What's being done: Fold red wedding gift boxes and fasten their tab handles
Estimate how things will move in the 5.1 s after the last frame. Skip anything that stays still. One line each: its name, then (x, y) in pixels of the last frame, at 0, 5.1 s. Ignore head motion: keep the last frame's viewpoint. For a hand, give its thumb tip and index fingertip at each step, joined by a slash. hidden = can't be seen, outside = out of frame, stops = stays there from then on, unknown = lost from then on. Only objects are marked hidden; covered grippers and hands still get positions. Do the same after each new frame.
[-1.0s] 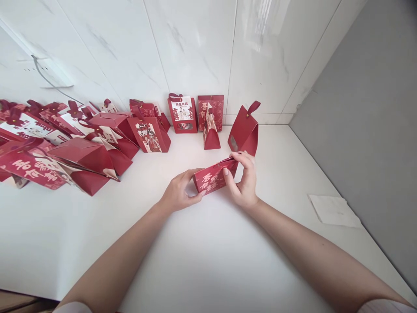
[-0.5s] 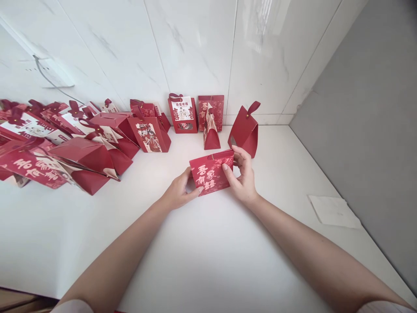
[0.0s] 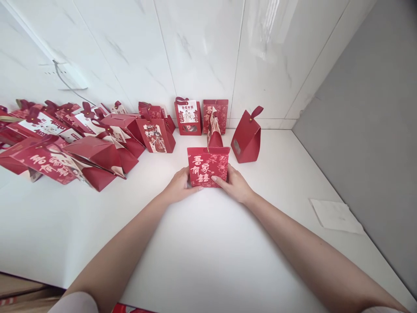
right hand: (213, 176)/(214, 162) (221, 189)/(221, 186)

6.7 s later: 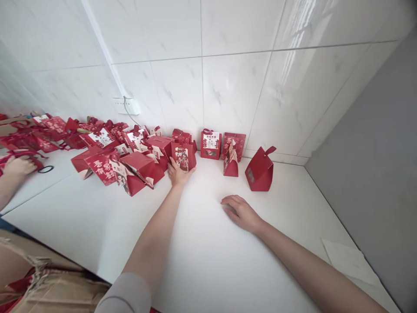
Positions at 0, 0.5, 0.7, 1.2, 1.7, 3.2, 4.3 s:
red gift box with wedding couple illustration: (183, 156) (211, 168) (218, 172) (225, 189) (225, 187) (219, 178) (218, 178)
left hand: (194, 169)/(169, 158) (195, 174)/(188, 169) (209, 178)/(199, 165) (214, 189)/(218, 180) (213, 186)/(218, 180) (206, 176)/(212, 174) unknown
right hand: (227, 209)/(221, 205) (229, 199)/(233, 181) (233, 191)/(241, 175) (232, 199)/(232, 181) (236, 196)/(233, 179) (231, 203)/(235, 178) (231, 207)/(230, 185)

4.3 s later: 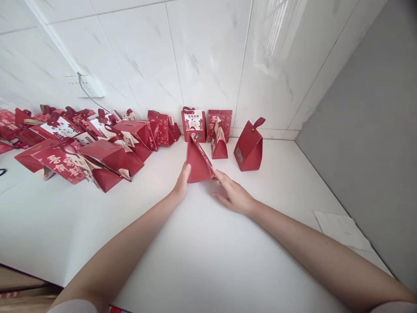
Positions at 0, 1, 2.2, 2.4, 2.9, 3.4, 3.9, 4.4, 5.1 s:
red gift box with wedding couple illustration: (199, 162) (197, 168) (208, 178) (209, 179) (209, 181) (210, 180) (213, 179) (212, 178) (204, 167)
right hand: (217, 193)/(213, 169) (218, 189)/(217, 164) (219, 184)/(217, 177) (227, 176)/(228, 165) (206, 164)/(203, 160) (233, 162)/(223, 160) (236, 165)/(234, 162) (233, 161)/(236, 159) (215, 196)/(218, 166)

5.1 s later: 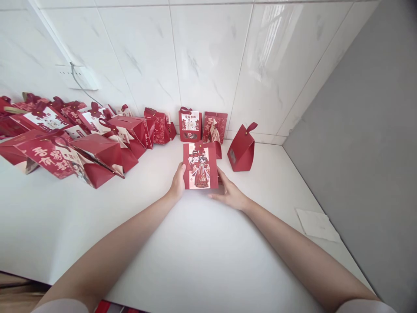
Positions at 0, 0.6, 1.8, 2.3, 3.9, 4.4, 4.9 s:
red gift box with wedding couple illustration: (200, 166) (203, 168) (203, 168) (204, 170) (198, 169) (199, 175) (200, 177)
right hand: (210, 193)/(213, 165) (213, 192)/(215, 167) (213, 192)/(214, 169) (216, 189)/(217, 171) (213, 185)/(212, 179) (212, 186)/(214, 167) (210, 188)/(212, 172)

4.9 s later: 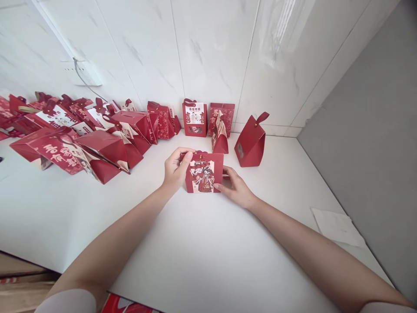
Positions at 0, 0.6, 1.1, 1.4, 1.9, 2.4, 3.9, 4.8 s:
red gift box with wedding couple illustration: (204, 173) (203, 174) (205, 168) (204, 164) (204, 165) (204, 164) (204, 171) (203, 173)
left hand: (190, 154)/(194, 152) (180, 157)/(185, 162) (190, 160)/(197, 156) (189, 157)/(201, 158) (189, 158)/(199, 159) (189, 158)/(200, 159) (193, 158)/(185, 147) (191, 161)/(193, 156)
right hand: (215, 184)/(216, 168) (214, 186)/(215, 169) (216, 184)/(218, 161) (216, 189)/(219, 160) (217, 188)/(216, 164) (213, 193)/(217, 164) (217, 183)/(225, 159) (217, 184)/(219, 163)

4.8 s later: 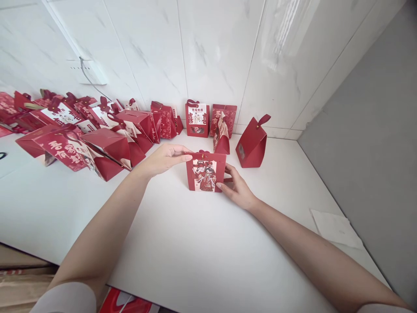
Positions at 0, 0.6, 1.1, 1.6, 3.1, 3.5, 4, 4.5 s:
left hand: (194, 160)/(196, 155) (200, 161)/(197, 162) (187, 161)/(187, 157) (201, 163)/(205, 153) (204, 165)/(195, 167) (203, 167)/(197, 167) (200, 157)/(197, 165) (186, 143)/(184, 131)

